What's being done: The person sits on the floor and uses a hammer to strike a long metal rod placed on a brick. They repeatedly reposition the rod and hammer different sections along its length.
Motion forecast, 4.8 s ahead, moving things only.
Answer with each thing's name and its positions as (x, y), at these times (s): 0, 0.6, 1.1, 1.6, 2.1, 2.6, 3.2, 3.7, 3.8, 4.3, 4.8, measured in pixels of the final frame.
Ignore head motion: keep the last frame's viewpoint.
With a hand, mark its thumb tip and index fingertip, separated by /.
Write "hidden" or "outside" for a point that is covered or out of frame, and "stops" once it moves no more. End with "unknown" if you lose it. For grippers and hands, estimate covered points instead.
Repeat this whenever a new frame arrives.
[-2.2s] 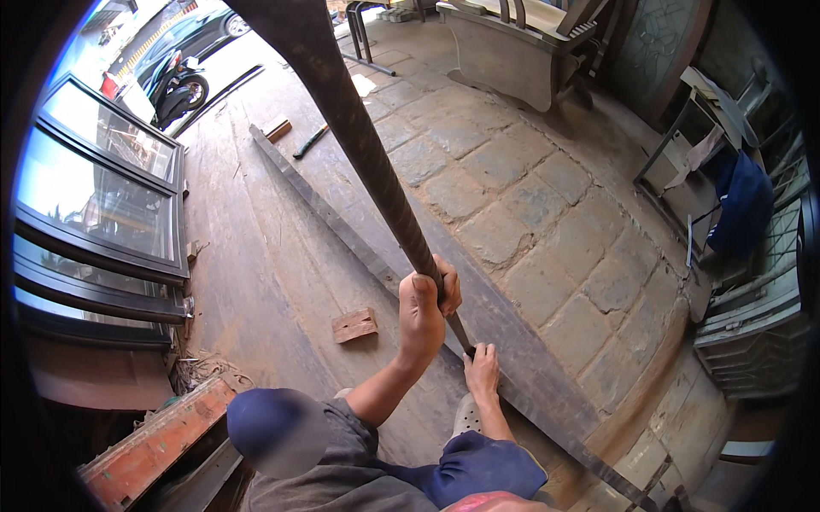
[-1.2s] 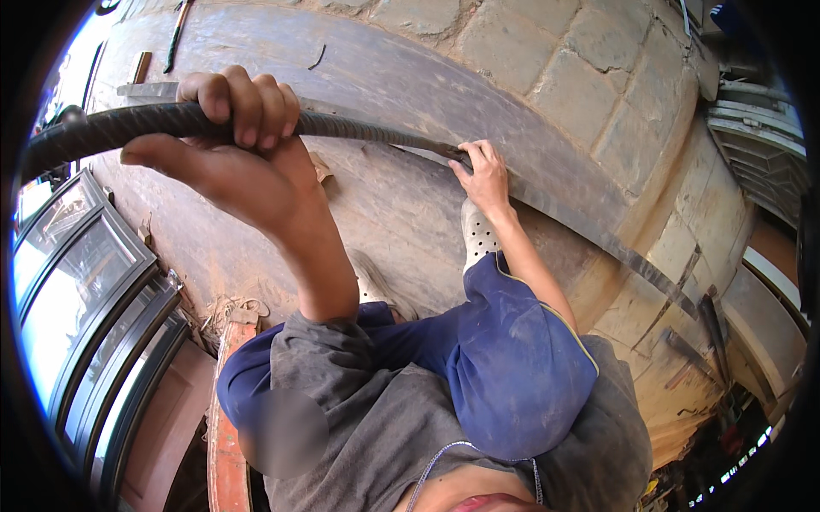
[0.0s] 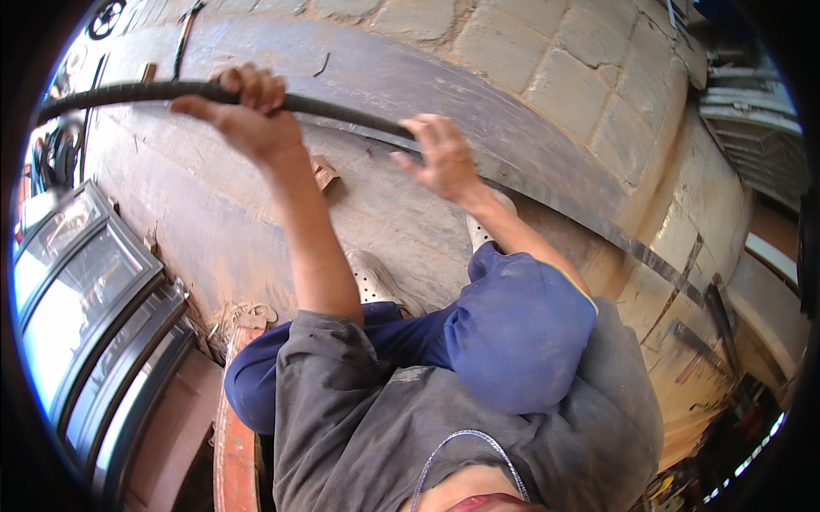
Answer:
long ribbed steel crowbar: (263, 99) (284, 121) (292, 102) (281, 103) (285, 81) (319, 121) (301, 107) (298, 100) (292, 101) (296, 97) (293, 94)
left hand: (166, 120)/(236, 91) (152, 146)/(214, 122) (149, 130)/(242, 95) (171, 111)/(224, 94) (176, 82)/(234, 66) (214, 121)/(265, 110) (140, 130)/(226, 91) (158, 109)/(227, 89) (167, 109)/(226, 93) (148, 111)/(224, 93) (177, 96)/(230, 80)
right hand: (393, 159)/(406, 123) (346, 142)/(359, 127) (373, 134)/(386, 119) (346, 128)/(362, 119) (353, 120)/(369, 111) (383, 147)/(398, 139) (363, 135)/(377, 117) (358, 128)/(374, 116) (353, 127)/(370, 116) (360, 130)/(378, 118) (350, 128)/(366, 121)

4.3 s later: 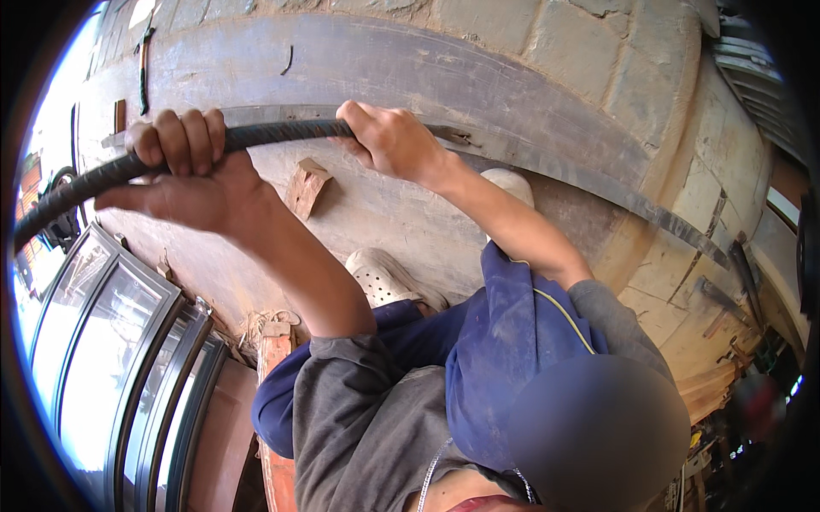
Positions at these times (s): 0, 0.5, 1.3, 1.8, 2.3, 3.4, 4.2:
long ribbed steel crowbar: (243, 136) (248, 121) (254, 120) (263, 117) (269, 124) (268, 134) (249, 132)
left hand: (97, 214)/(157, 174) (127, 168)/(172, 134) (126, 167)/(175, 131) (162, 143)/(194, 118) (164, 157)/(197, 133) (160, 165)/(179, 138) (183, 117)/(169, 143)
right hand: (332, 142)/(350, 123) (325, 136)/(341, 122) (324, 130)/(342, 117) (323, 127)/(334, 117) (341, 132)/(342, 123) (336, 140)/(350, 128) (329, 140)/(346, 132)

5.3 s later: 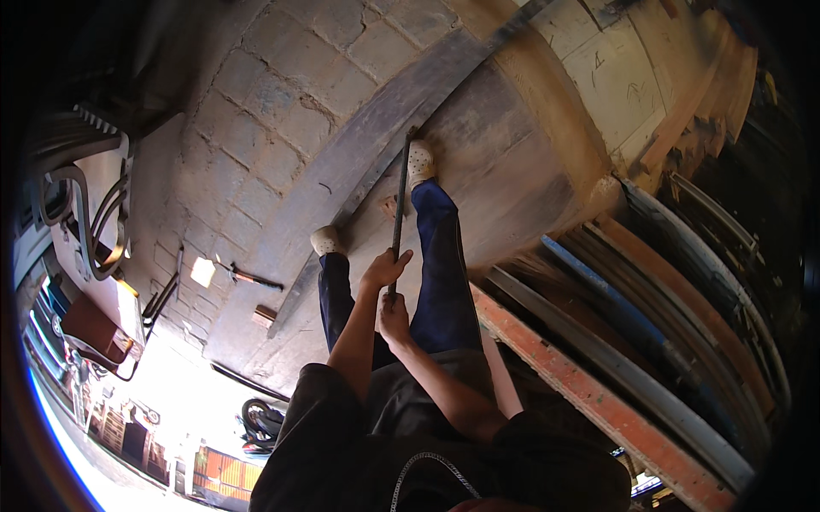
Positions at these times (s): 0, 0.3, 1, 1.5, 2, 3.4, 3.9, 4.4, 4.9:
long ribbed steel crowbar: (398, 220) (389, 229) (359, 226) (354, 222) (346, 240) (351, 234) (354, 234) (350, 218) (363, 213)
left hand: (409, 250)/(395, 258) (354, 284)/(354, 280) (323, 290)/(330, 280) (316, 276)/(321, 279) (317, 294)/(324, 280) (316, 284)/(325, 279) (321, 293)/(329, 281) (308, 272)/(320, 264) (333, 257)/(331, 258)
right hand: (386, 295)/(386, 296) (373, 286)/(373, 289) (329, 275)/(333, 279) (326, 265)/(331, 270) (322, 273)/(327, 275) (324, 279)/(329, 283) (325, 280)/(330, 285) (319, 264)/(323, 270) (337, 251)/(341, 257)

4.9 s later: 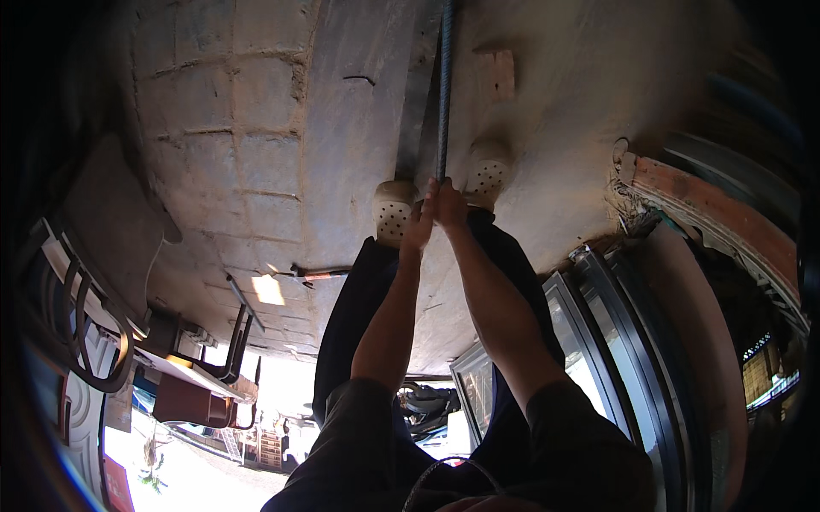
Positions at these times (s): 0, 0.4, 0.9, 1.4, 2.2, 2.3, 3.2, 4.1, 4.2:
long ribbed steel crowbar: (443, 102) (429, 102) (421, 56) (425, 43) (443, 19) (446, 20) (406, 80) (482, 144) (490, 147)
small reddish-brown wooden block: (497, 74) (497, 74) (497, 74) (492, 88) outside outside outside stops
left hand: (427, 195)/(425, 198) (410, 187)/(438, 189) (371, 129)/(434, 138) (409, 34)/(451, 47) (433, 0)/(470, 18) outside/(474, 17) (408, 76)/(423, 101) (473, 146)/(485, 182) (479, 148)/(489, 182)
right hand: (430, 182)/(441, 189) (414, 257)/(410, 251) (488, 121)/(517, 112) (482, 84)/(498, 80) outside outside (369, 269)/(384, 261) (480, 356)/(489, 356) (484, 361)/(493, 361)

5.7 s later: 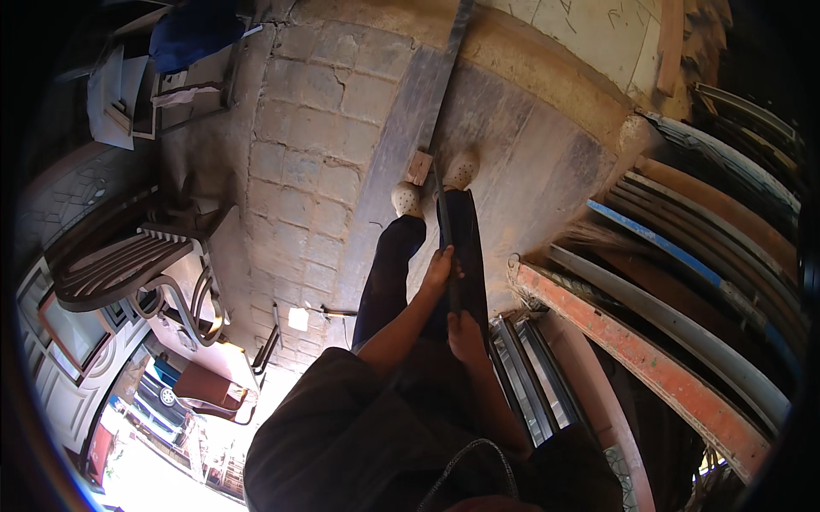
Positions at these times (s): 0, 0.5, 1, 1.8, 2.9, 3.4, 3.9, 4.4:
long ribbed steel crowbar: (446, 243) (488, 200) (501, 183) (466, 110) (458, 102) (446, 122) (427, 132) (427, 147)
left hand: (451, 244)/(454, 250) (491, 215)/(486, 217) (507, 189)/(499, 193) (464, 115)/(468, 115) (456, 112)/(456, 112) (441, 156)/(429, 151) (390, 202)/(404, 208) (410, 204)/(403, 214)
right hand: (449, 311)/(454, 320) (492, 277)/(498, 284) (510, 252)/(514, 262) (467, 148)/(474, 151) (452, 145)/(458, 141) (437, 181)/(447, 171) (412, 187)/(423, 185) (403, 208)/(416, 202)

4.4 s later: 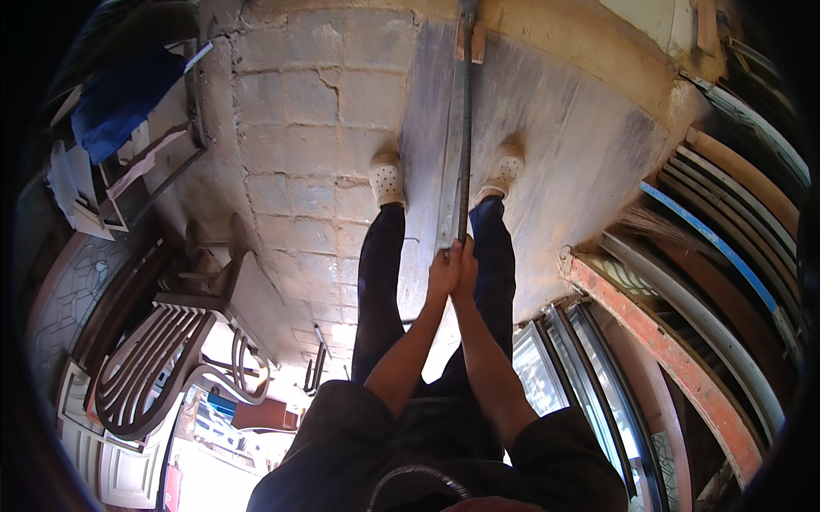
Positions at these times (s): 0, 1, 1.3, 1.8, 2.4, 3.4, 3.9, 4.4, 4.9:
long ribbed steel crowbar: (465, 160) (470, 159) (466, 163) (459, 167) (448, 150) (574, 247) (610, 255) (612, 246) (607, 248)
left hand: (458, 243)/(450, 248) (479, 196)/(473, 207) (475, 196)/(468, 208) (468, 197)/(463, 206) (451, 179)/(446, 188) (439, 260)/(437, 252) (442, 320)/(437, 308) (438, 333)/(435, 317) (440, 338)/(439, 320)
right hand: (450, 247)/(464, 234) (455, 251)/(473, 243) (451, 251)/(466, 243) (447, 248)/(457, 244) (426, 220)/(436, 214) (581, 301)/(575, 312) (607, 271)/(606, 271) (607, 253)/(606, 266) (609, 270)/(605, 271)

